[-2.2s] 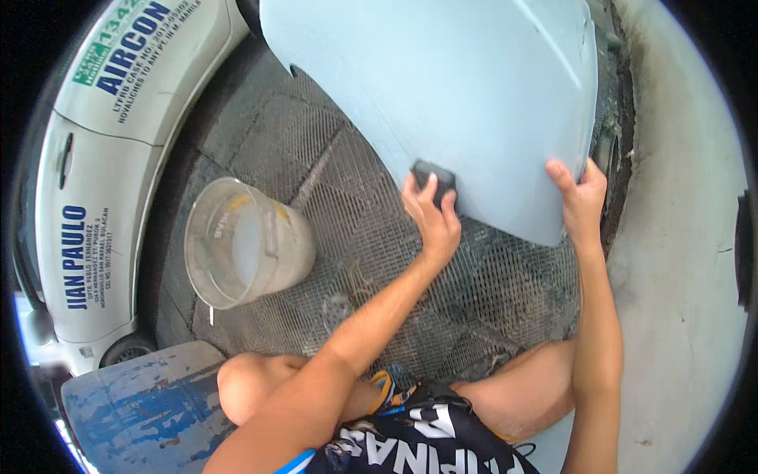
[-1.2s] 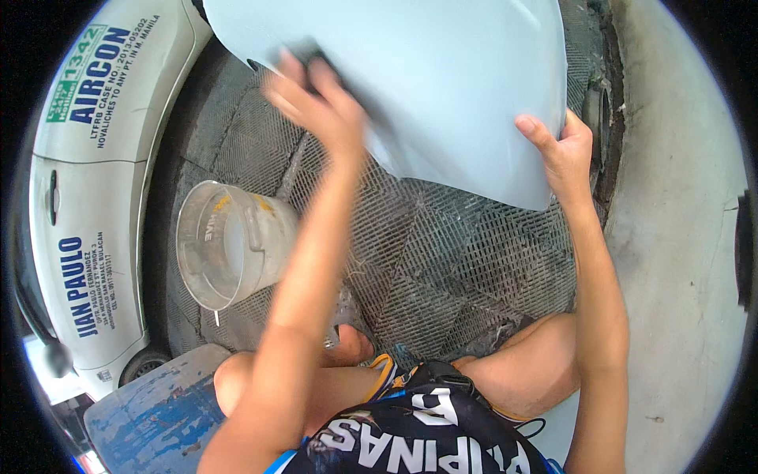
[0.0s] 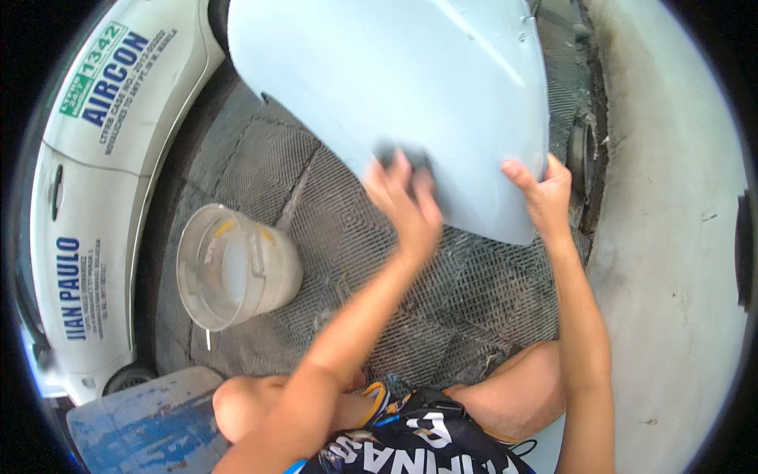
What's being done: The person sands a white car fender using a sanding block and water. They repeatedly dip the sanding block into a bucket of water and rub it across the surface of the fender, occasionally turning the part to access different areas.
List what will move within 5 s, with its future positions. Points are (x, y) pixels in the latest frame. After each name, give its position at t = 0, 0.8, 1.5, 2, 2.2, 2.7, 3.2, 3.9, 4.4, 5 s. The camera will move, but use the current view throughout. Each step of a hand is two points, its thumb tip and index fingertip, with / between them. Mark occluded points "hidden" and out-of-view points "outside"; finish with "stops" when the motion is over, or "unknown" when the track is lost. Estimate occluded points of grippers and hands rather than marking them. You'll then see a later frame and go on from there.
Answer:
black sanding block: (404, 168) (428, 207) (331, 94) (411, 186) (354, 108) (362, 106) (370, 104) hidden hidden (359, 199)
left hand: (414, 167)/(375, 145) (434, 196)/(421, 177) (352, 110)/(320, 98) (415, 179)/(396, 162) (373, 123)/(345, 100) (344, 89)/(310, 65) (381, 124)/(359, 100) (307, 64)/(283, 58) (302, 47)/(274, 36) (327, 191)/(328, 161)
right hand: (503, 161)/(511, 152) (512, 159)/(518, 151) (509, 160)/(515, 153) (504, 153)/(511, 149) (504, 158)/(508, 151) (501, 156)/(506, 152) (503, 155)/(508, 148) (505, 154)/(510, 150) (507, 154)/(511, 149) (514, 146)/(551, 127)

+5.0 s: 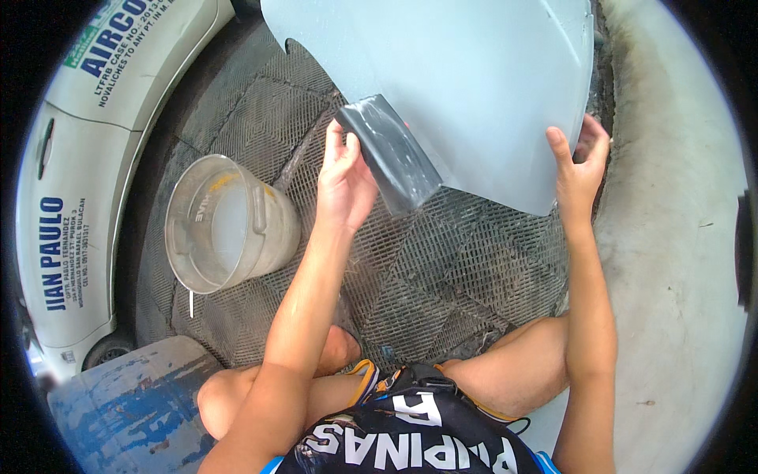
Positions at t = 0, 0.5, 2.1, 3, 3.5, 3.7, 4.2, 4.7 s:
black sanding block: (388, 154) (500, 136) (606, 157) (562, 162) (492, 181) (453, 171) (227, 214) (252, 228)
left hand: (357, 140)/(358, 113) (343, 128)/(354, 86) outside (483, 177)/(500, 192) (510, 194)/(497, 151) (465, 200)/(461, 136) (238, 202)/(228, 183) (256, 224)/(248, 207)
right hand: (550, 124)/(579, 115) (482, 174)/(520, 121) (598, 177)/(589, 143) (530, 205)/(576, 160) (471, 217)/(496, 163) (445, 233)/(466, 157) (335, 198)/(325, 171) (271, 227)/(273, 219)

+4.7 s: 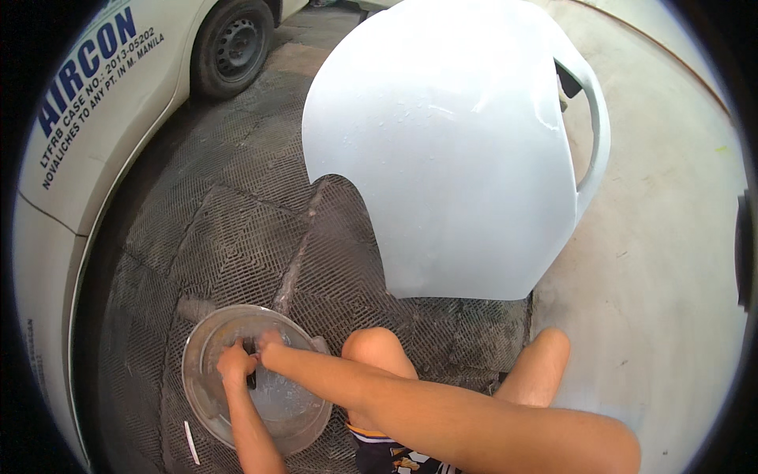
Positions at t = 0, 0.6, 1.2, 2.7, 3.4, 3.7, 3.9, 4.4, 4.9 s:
black sanding block: (250, 363) (262, 360) (263, 374) (277, 372) (280, 370) (271, 371) (270, 385) (298, 420) (304, 425)
translucent plastic bucket: (258, 382) (258, 382) (258, 382) (258, 382) (258, 382) (247, 376) (252, 378) (292, 405) (304, 413)
left hand: (254, 358)/(236, 340) (270, 355)/(251, 332) (274, 362)/(257, 351) (288, 378)/(270, 357) (298, 375)/(275, 358) (288, 376)/(263, 362) (286, 387)/(260, 374) (312, 424)/(292, 409) (321, 430)/(300, 416)
right hand: (267, 358)/(264, 348) (339, 210)/(335, 203) (553, 252)/(563, 236) (547, 246)/(557, 203) (421, 325)/(426, 285) (296, 351)/(313, 307) (307, 362)/(326, 316) (355, 418)/(369, 389) (557, 264)/(532, 262)

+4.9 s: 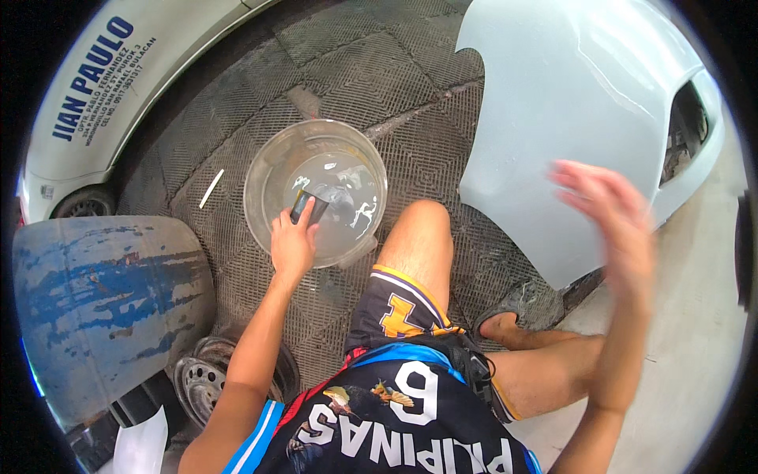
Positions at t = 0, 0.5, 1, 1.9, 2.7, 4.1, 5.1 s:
black sanding block: (308, 210) (314, 214) (316, 214) (315, 216) (315, 195) (463, 98) (488, 148)
left hand: (315, 227)/(312, 199) (319, 230)/(318, 203) (321, 231)/(319, 204) (319, 233)/(316, 205) (318, 179)/(312, 177) (471, 109)/(456, 83) (503, 147)/(487, 139)
right hand: (601, 198)/(581, 187) (668, 283)/(670, 278) (670, 300)/(678, 293) (671, 284)/(679, 259) (663, 218)/(673, 218) (693, 204)/(682, 188) (669, 186)/(674, 179)

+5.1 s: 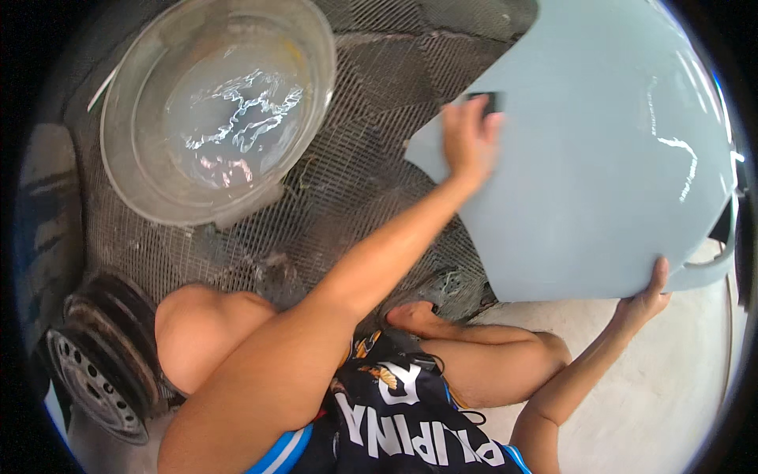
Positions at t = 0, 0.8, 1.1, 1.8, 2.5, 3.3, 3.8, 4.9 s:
black sanding block: (481, 116) (549, 117) (499, 96) (476, 142) (447, 161) (522, 169) (474, 162) (537, 94)
left hand: (500, 122)/(484, 104) (550, 129)/(540, 110) (513, 100)/(498, 87) (488, 142)/(474, 128) (469, 154)/(458, 143) (514, 157)/(502, 144) (479, 148)/(465, 142) (534, 81)/(517, 68)

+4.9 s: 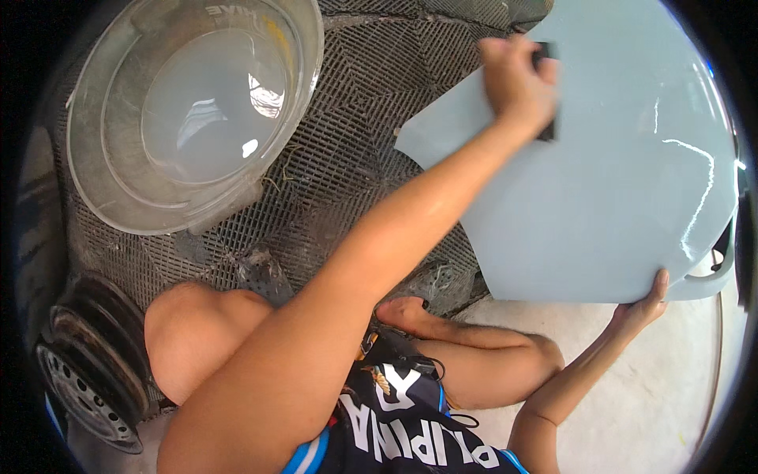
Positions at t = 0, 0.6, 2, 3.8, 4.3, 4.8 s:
black sanding block: (542, 85) (448, 114) (472, 145) (447, 161) (511, 153) (465, 147)
left hand: (539, 71)/(522, 56) (470, 91)/(456, 88) (479, 155)/(480, 135) (485, 151)/(477, 138) (500, 134)/(491, 125) (484, 131)/(471, 121)

